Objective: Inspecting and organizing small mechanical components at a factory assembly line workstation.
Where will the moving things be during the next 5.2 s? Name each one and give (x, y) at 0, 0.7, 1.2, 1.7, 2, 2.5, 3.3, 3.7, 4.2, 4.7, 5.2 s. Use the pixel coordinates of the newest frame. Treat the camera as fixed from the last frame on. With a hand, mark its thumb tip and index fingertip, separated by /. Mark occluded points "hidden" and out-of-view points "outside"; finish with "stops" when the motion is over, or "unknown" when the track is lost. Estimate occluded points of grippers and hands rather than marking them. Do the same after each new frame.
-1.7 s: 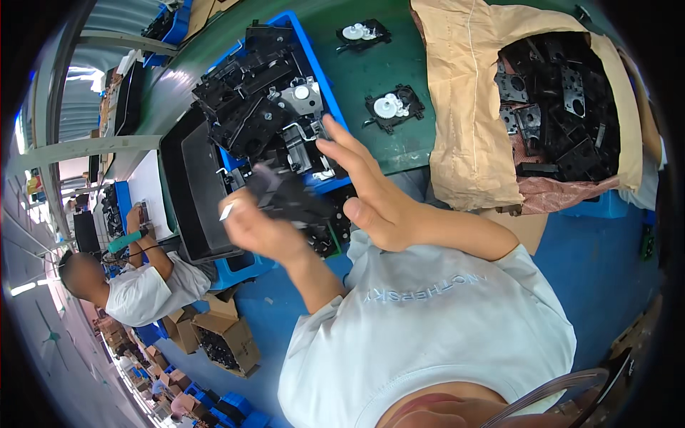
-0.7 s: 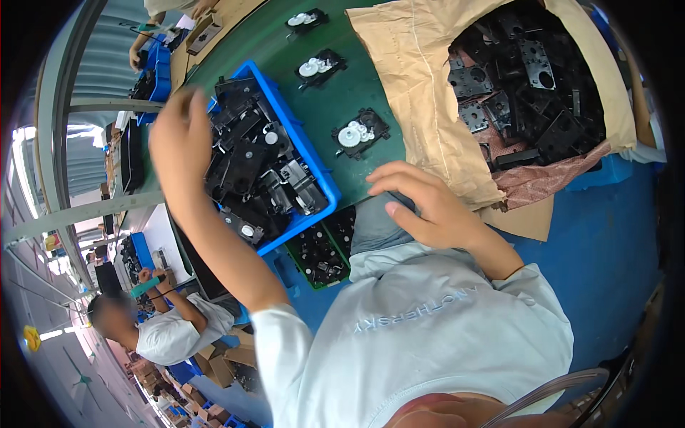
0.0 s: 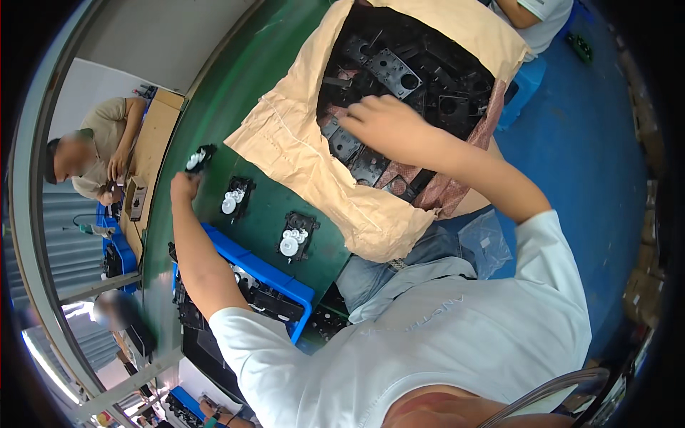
black base with white gears: (199, 159) (261, 186) (302, 229) (309, 231) (311, 230) (320, 227) (355, 240) (244, 306) (259, 282) (278, 253) (289, 233)
black plastic cover plate: hidden (382, 135) (339, 200) (332, 198) (334, 196) (335, 207) (356, 230) (250, 280) (276, 247) (301, 234) (308, 224)
black gearbox with metal crank: hidden hidden hidden hidden hidden hidden hidden hidden hidden (190, 283) (169, 283)
left hand: (194, 180)/(189, 184) (186, 168)/(220, 165) (242, 196)/(277, 209) (247, 189)/(279, 205) (255, 191)/(285, 206) (268, 191)/(295, 203) (353, 265)/(325, 245) (267, 310)/(235, 299) (268, 285)/(241, 271) (184, 287)/(177, 280) (169, 288)/(165, 284)
right hand: (369, 132)/(355, 120) (395, 137)/(348, 113) (346, 184)/(314, 156) (338, 188)/(308, 158) (337, 187)/(306, 161) (336, 200)/(308, 166) (363, 207)/(322, 198) (333, 226)/(295, 218) (284, 250)/(268, 221) (287, 221)/(278, 207) (297, 212)/(287, 201)

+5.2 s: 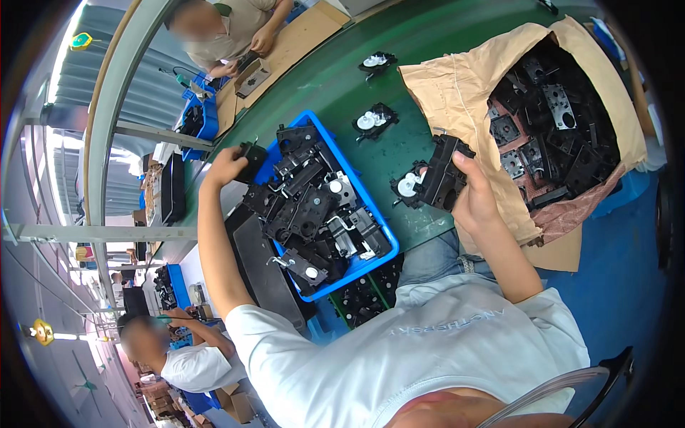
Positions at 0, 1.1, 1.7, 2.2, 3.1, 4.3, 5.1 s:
black gearbox with metal crank: (249, 162) (226, 151) (219, 116) hidden hidden hidden hidden
black base with white gears: (376, 63) (376, 63) (376, 63) (376, 63) (376, 63) (261, 143) (427, 201)
black plastic cover plate: hidden hidden hidden hidden hidden (505, 125) (472, 198)
left hand: (246, 166)/(244, 161) (220, 151)/(214, 139) (203, 114)/(217, 114) (239, 154)/(244, 161) (252, 146)/(254, 147) (196, 153)/(216, 141) (401, 163)/(418, 175)
right hand: (454, 158)/(442, 147) (230, 138)/(229, 135) (233, 90)/(228, 107) (275, 86)/(279, 92) (533, 157)/(521, 151) (519, 136)/(494, 99) (478, 177)/(458, 149)

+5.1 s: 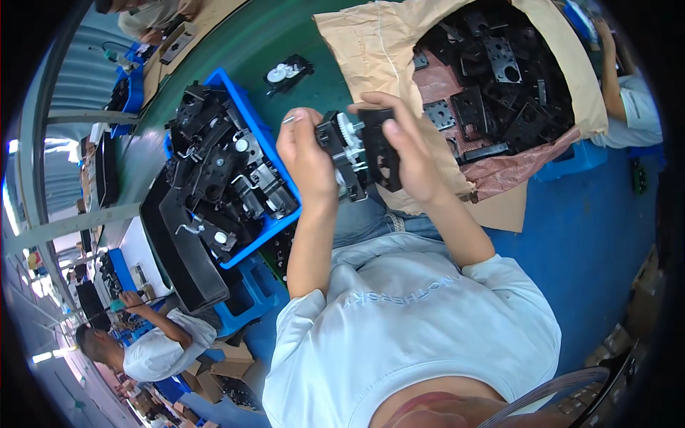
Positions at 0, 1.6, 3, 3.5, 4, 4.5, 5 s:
black base with white gears: (344, 155) (346, 150) (179, 143) hidden hidden hidden hidden
black plastic cover plate: (381, 148) (361, 151) (186, 139) hidden hidden hidden hidden
black base with white gears: hidden hidden outside outside (288, 17) outside (392, 124)
black plastic cover plate: hidden hidden hidden hidden hidden (439, 84) (447, 133)
left hand: (297, 113)/(318, 125) (315, 116)/(334, 127) (164, 142)/(161, 142) (172, 85)/(171, 91) (269, 39)/(260, 42) outside (350, 56)/(365, 81)
right hand: (387, 124)/(365, 95) (359, 135)/(337, 112) (393, 149)/(384, 137) (399, 154)/(390, 149) (452, 135)/(446, 122) (459, 104)/(450, 68) (464, 153)/(429, 91)

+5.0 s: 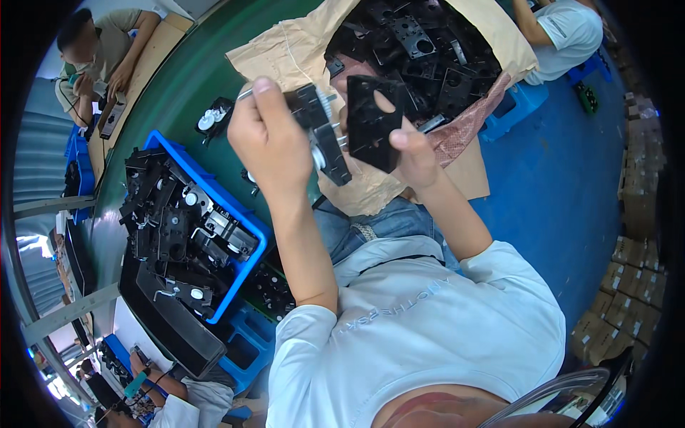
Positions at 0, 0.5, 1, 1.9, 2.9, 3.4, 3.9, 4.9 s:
black base with white gears: (320, 134) (278, 152) (288, 140) (301, 135) (301, 159) (317, 172) (224, 276) (218, 286)
black plastic cover plate: (375, 123) (333, 126) (315, 128) (323, 124) (318, 140) (324, 147) (239, 272) (227, 287)
left hand: (258, 81)/(281, 101) (210, 114)/(243, 129) (219, 112)/(248, 126) (244, 107)/(266, 122) (265, 139)/(276, 132) (325, 193)/(291, 160) (243, 292)/(217, 280) (229, 306)/(210, 280)
right hand: (395, 136)/(347, 90) (372, 154)/(336, 104) (330, 147)/(302, 100) (338, 126)/(308, 98) (326, 166)/(302, 130) (334, 118)/(295, 112) (287, 165)/(272, 175) (256, 256)/(229, 239)

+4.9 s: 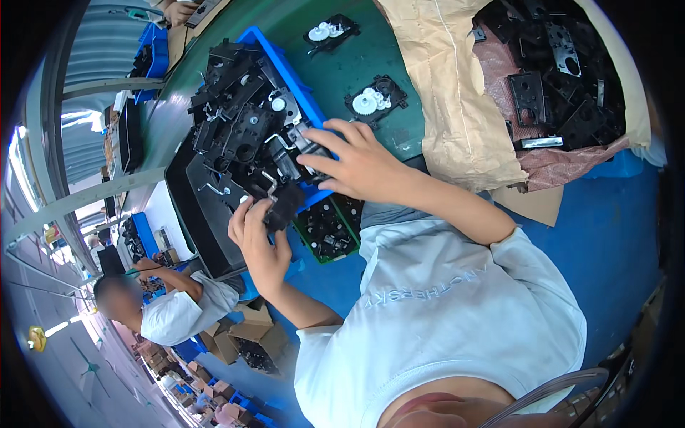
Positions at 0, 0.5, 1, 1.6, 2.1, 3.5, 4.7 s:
black base with white gears: (281, 205) (291, 196) (293, 182) (301, 181) (301, 181) hidden hidden
black plastic cover plate: (289, 208) (297, 199) (299, 185) (306, 185) (306, 185) hidden hidden
left hand: (280, 224)/(272, 193) (288, 217)/(283, 184) (289, 205)/(282, 176) (287, 197)/(286, 170) (292, 205)/(288, 172) (301, 16)/outside outside
right hand: (329, 184)/(309, 158) (334, 167)/(317, 146) (348, 165)/(338, 145) (342, 165)/(327, 145) (344, 169)/(330, 148) (462, 36)/(465, 35) (566, 91)/(543, 43)

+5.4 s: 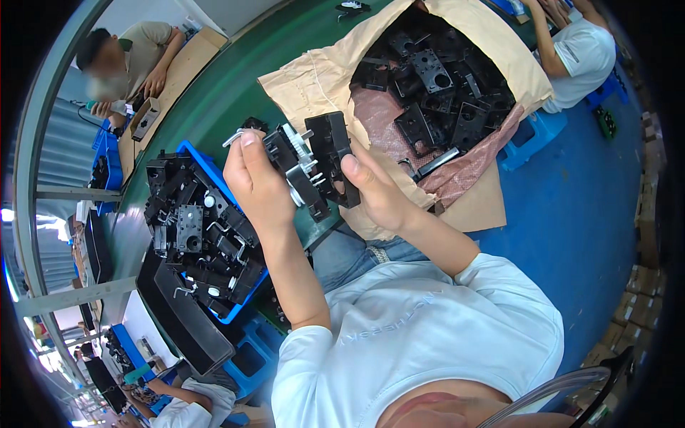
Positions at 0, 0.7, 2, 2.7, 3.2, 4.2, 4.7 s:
black base with white gears: (296, 171) (306, 157) (211, 246) hidden hidden (210, 266) (210, 266)
black plastic cover plate: (334, 157) (325, 137) (214, 236) hidden hidden (210, 261) (210, 261)
black base with white gears: (352, 7) (352, 7) (352, 7) (352, 7) (262, 51) (276, 193) (294, 182)
left hand: (248, 135)/(271, 141) (262, 127)/(277, 137) (237, 250)/(206, 240) (234, 93)/(225, 94) (242, 74)/(238, 78) (220, 164)/(247, 172) (246, 152)/(268, 160)
right hand: (341, 159)/(315, 131) (336, 142)/(318, 122) (296, 155)/(273, 147) (406, 125)/(401, 106) (351, 78)/(368, 79) (332, 162)/(311, 120) (323, 163)/(309, 121)

